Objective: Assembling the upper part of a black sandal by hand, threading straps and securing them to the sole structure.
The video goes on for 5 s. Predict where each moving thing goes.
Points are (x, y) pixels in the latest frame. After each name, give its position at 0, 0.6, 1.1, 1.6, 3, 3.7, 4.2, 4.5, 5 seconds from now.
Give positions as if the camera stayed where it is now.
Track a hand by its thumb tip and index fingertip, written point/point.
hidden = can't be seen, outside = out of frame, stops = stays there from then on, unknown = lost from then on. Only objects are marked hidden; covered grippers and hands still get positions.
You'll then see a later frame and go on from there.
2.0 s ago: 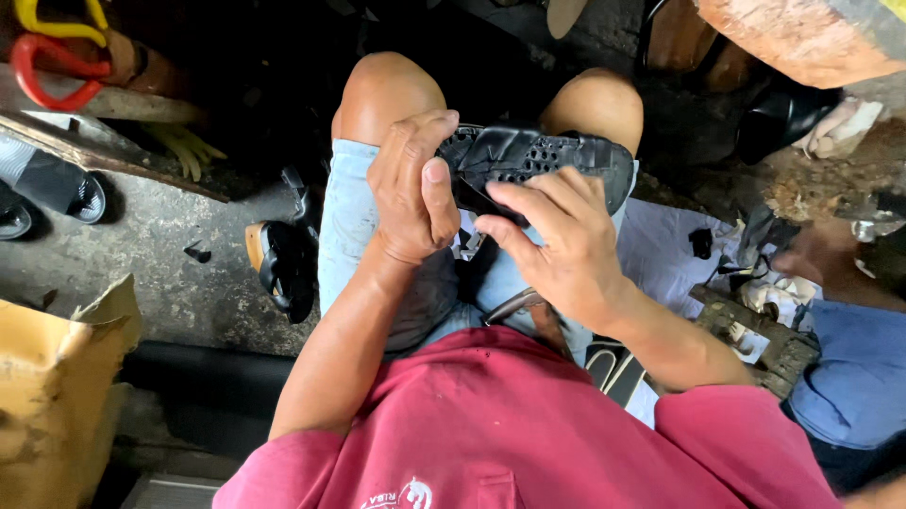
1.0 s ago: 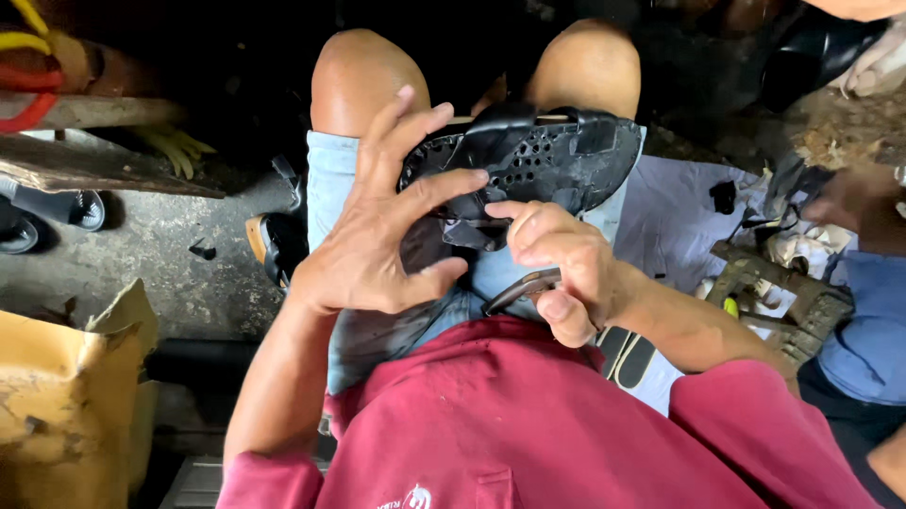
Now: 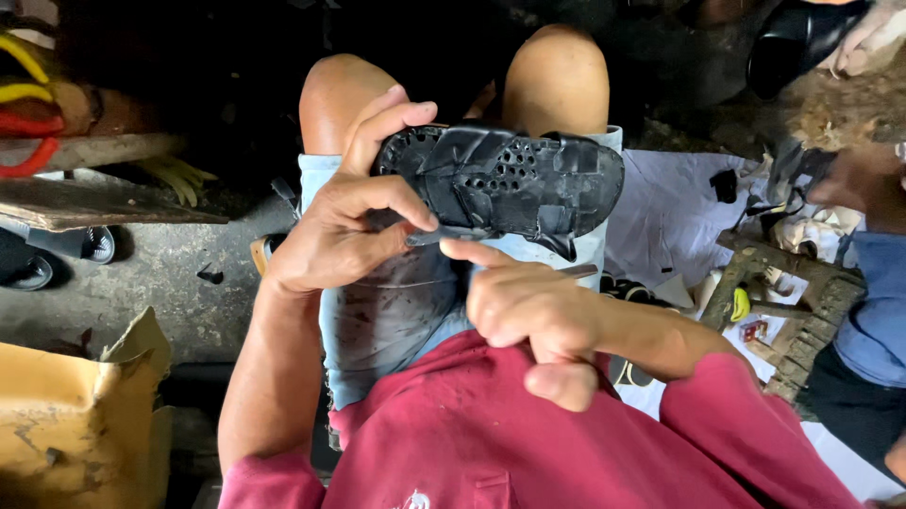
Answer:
black sandal on wooden last: (500, 181) (474, 152) (470, 154) (472, 150) (484, 166) (487, 165) (456, 175) (431, 183) (438, 177)
left hand: (432, 231)/(431, 237) (463, 196)/(433, 101) (476, 196)/(436, 144) (461, 186)/(437, 152) (408, 118)/(415, 104) (406, 115)/(406, 93) (457, 211)/(412, 136) (453, 213)/(410, 154) (455, 207)/(411, 152)
right hand: (531, 376)/(506, 351) (465, 177)/(487, 157) (467, 177)/(483, 150) (465, 164)/(474, 150) (435, 136)/(467, 145) (432, 146)/(469, 110) (467, 157)/(483, 143) (447, 160)/(431, 128) (463, 192)/(461, 145)

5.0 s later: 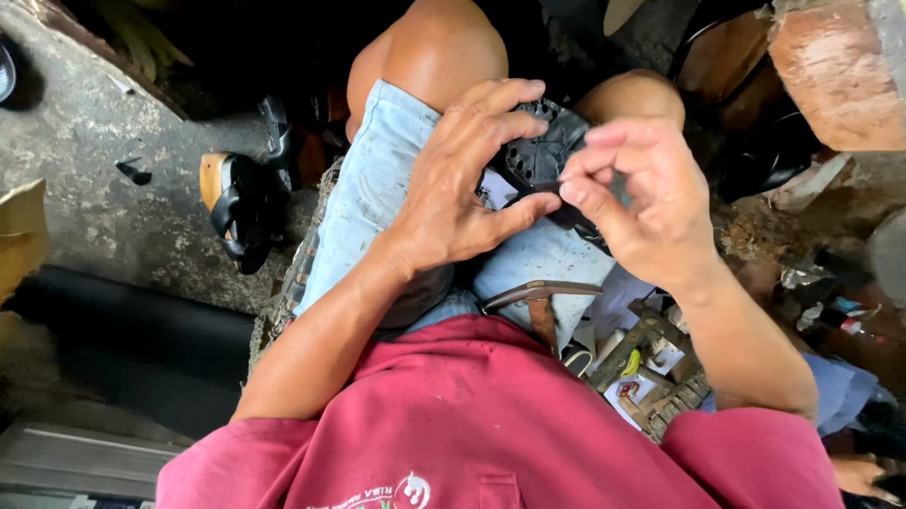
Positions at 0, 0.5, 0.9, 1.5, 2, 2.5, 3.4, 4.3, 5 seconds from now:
black sandal on wooden last: (555, 163) (567, 167) (569, 159) (585, 167) (593, 167) (590, 175) (589, 162) (582, 162) (563, 185)
left hand: (560, 196)/(544, 129) (558, 191)/(545, 125) (551, 171)/(537, 131) (552, 164)/(542, 134) (548, 166)/(537, 134) (548, 177)/(552, 183) (547, 144)/(546, 146) (639, 216)/(666, 200) (580, 255)/(569, 259)
right hand: (569, 186)/(595, 141) (543, 170)/(562, 126) (533, 147)/(567, 87) (560, 207)/(584, 165) (576, 200)/(640, 146) (560, 221)/(622, 179) (548, 194)/(640, 85) (589, 237)/(597, 218) (627, 251)/(646, 218)

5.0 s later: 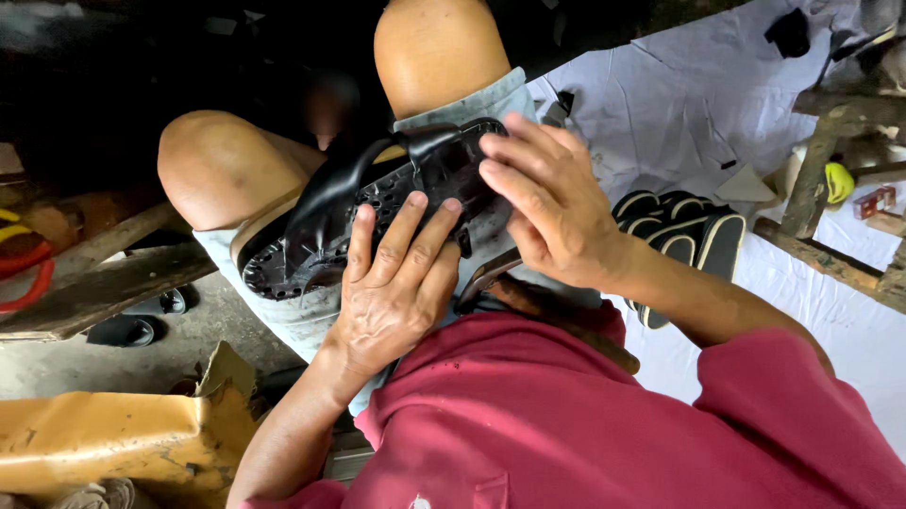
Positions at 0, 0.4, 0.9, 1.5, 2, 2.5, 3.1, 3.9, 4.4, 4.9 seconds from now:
black sandal on wooden last: (375, 205) (375, 208) (362, 192) (357, 155) (347, 156) (349, 185) (349, 175) (323, 163) (326, 187) (326, 212)
wooden-handled hammer: (521, 296) (521, 296) (521, 296) (521, 296) (521, 296) (521, 296) (521, 296) (521, 296) (512, 288) (566, 233)
left hand: (452, 249)/(455, 251) (450, 244)/(448, 254) (424, 246)/(438, 249) (384, 125)/(357, 149) (385, 138)/(365, 143) (400, 176)/(402, 109) (366, 288)/(190, 227) (233, 207)/(173, 174) (257, 232)/(187, 198) (253, 263)/(209, 230)
right hand: (531, 189)/(486, 167) (523, 217)/(500, 203) (461, 237)/(449, 238) (411, 126)/(421, 77) (405, 137)/(400, 90) (425, 175)/(501, 20) (422, 151)/(500, 5) (398, 160)/outside (554, 310)/(577, 310) (570, 280)/(550, 226)

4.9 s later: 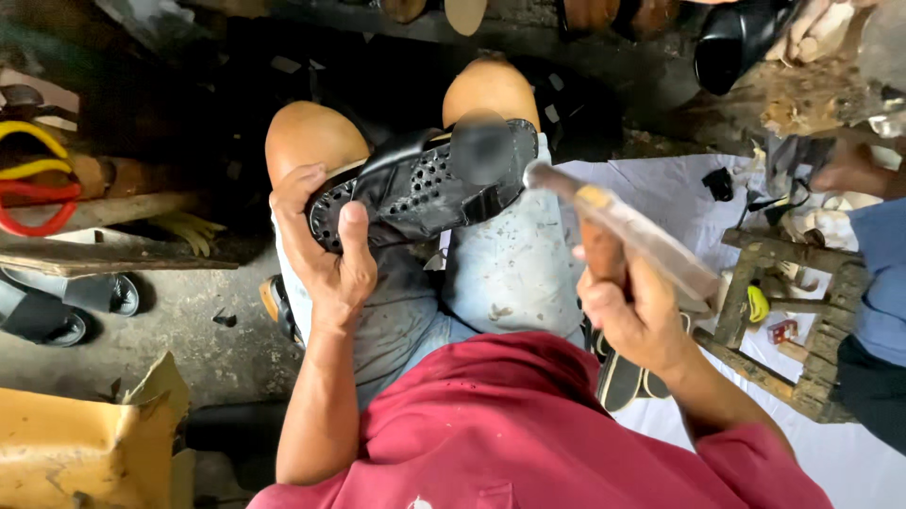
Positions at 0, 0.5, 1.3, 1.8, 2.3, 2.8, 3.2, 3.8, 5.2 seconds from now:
black sandal on wooden last: (422, 184) (411, 181) (404, 180) (401, 187) (383, 192) (385, 179) (381, 171) (396, 164) (422, 179)
wooden-handled hammer: (604, 238) (530, 194) (531, 184) (485, 182) (430, 230) (500, 269) (450, 208) (519, 242) (549, 215)
left hand: (353, 208)/(320, 175) (345, 197)/(316, 171) (339, 197)/(315, 172) (336, 199)/(315, 177) (279, 276)/(307, 176) (264, 241)/(271, 134) (256, 236)/(277, 142) (229, 195)/(267, 128) (295, 186)/(302, 166)
right hand: (593, 288)/(579, 244) (522, 218)/(525, 209) (525, 234)/(515, 256) (488, 235)/(479, 247) (418, 260)/(426, 254) (470, 307)/(464, 283) (467, 268)/(466, 261) (503, 290)/(494, 266) (548, 257)/(544, 250)

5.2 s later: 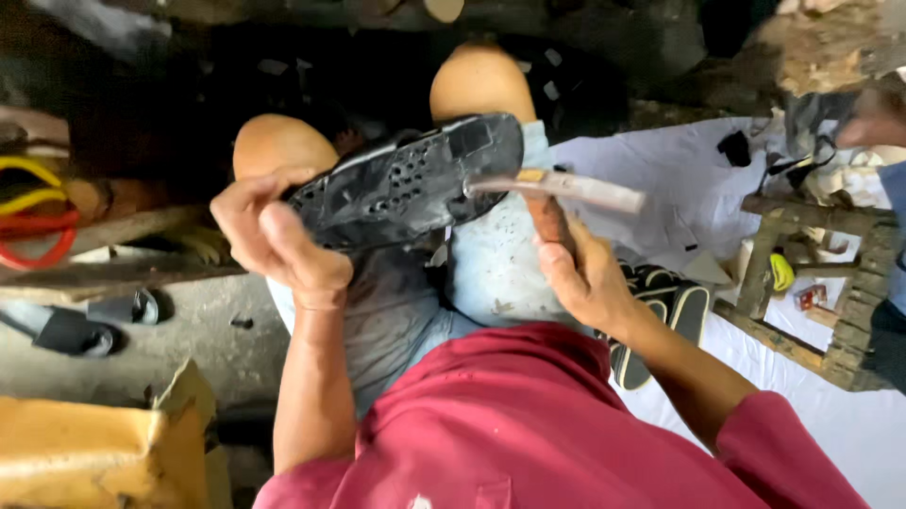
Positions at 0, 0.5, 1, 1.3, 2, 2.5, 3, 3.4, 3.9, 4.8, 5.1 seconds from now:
black sandal on wooden last: (401, 184) (438, 212) (436, 245) (440, 242) (481, 281) (480, 275) (477, 268) (466, 274) (579, 257) (471, 224) (490, 235)
wooden-handled hammer: (544, 205) (630, 228) (530, 222) (528, 248) (616, 290) (594, 272) (534, 339) (531, 345) (516, 347) (486, 352) (486, 352)
left hand: (267, 206)/(277, 182) (449, 216)/(436, 142) (427, 243)/(407, 196) (433, 243)/(410, 194) (478, 290)/(451, 220) (432, 240)/(460, 229) (426, 232)/(461, 233) (441, 283)/(454, 248) (515, 317)/(586, 162) (371, 185)/(497, 150) (440, 204)/(493, 190)
right hand: (545, 248)/(542, 240) (615, 276)/(593, 263) (535, 253)/(555, 227) (525, 275)/(547, 257) (594, 309)/(583, 289) (577, 293)/(574, 287) (544, 358)/(556, 314) (581, 365)/(551, 396) (554, 341)/(547, 329) (549, 432)/(648, 351) (491, 369)/(498, 335)

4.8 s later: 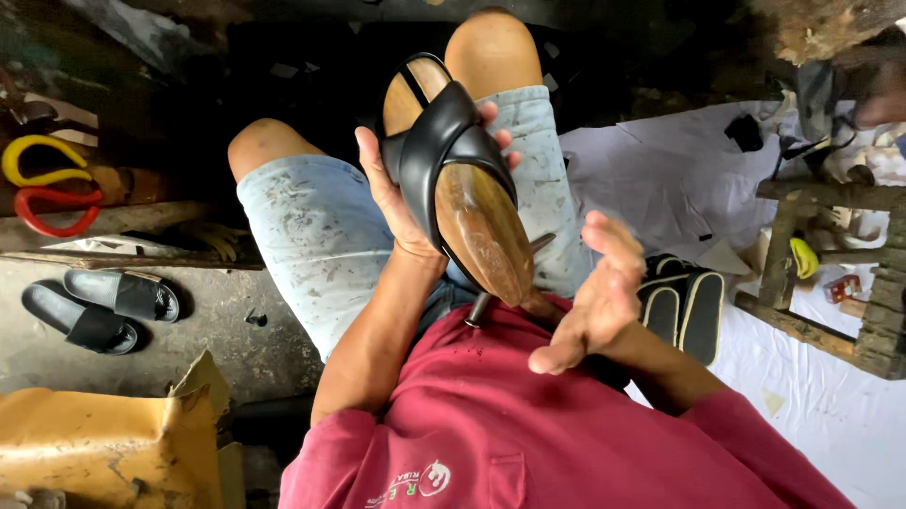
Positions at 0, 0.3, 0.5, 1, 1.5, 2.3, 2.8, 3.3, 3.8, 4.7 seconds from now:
black sandal on wooden last: (453, 177) (470, 185) (466, 182) (323, 281) (317, 251) (354, 231) (379, 225) (410, 259) (415, 262) (603, 192)
thin yellowish stick: hidden hidden hidden hidden hidden hidden (326, 195) (375, 241) (373, 235) hidden
left hand: (355, 140)/(474, 100) (422, 159)/(478, 150) (436, 174)/(498, 172) (226, 285)/(253, 162) (236, 216)/(311, 183) (268, 201)/(333, 174) (278, 179)/(348, 150) (329, 195)/(389, 188) (333, 200)/(394, 191) (527, 81)/(612, 107)
right hand: (535, 379)/(624, 278) (471, 310)/(480, 281) (482, 317)/(481, 304) (417, 242)/(377, 239) (317, 110)/(331, 121) (282, 4)/outside (306, 196)/(283, 160) (358, 243)/(342, 227) (355, 239)/(340, 227) (670, 213)/(618, 197)

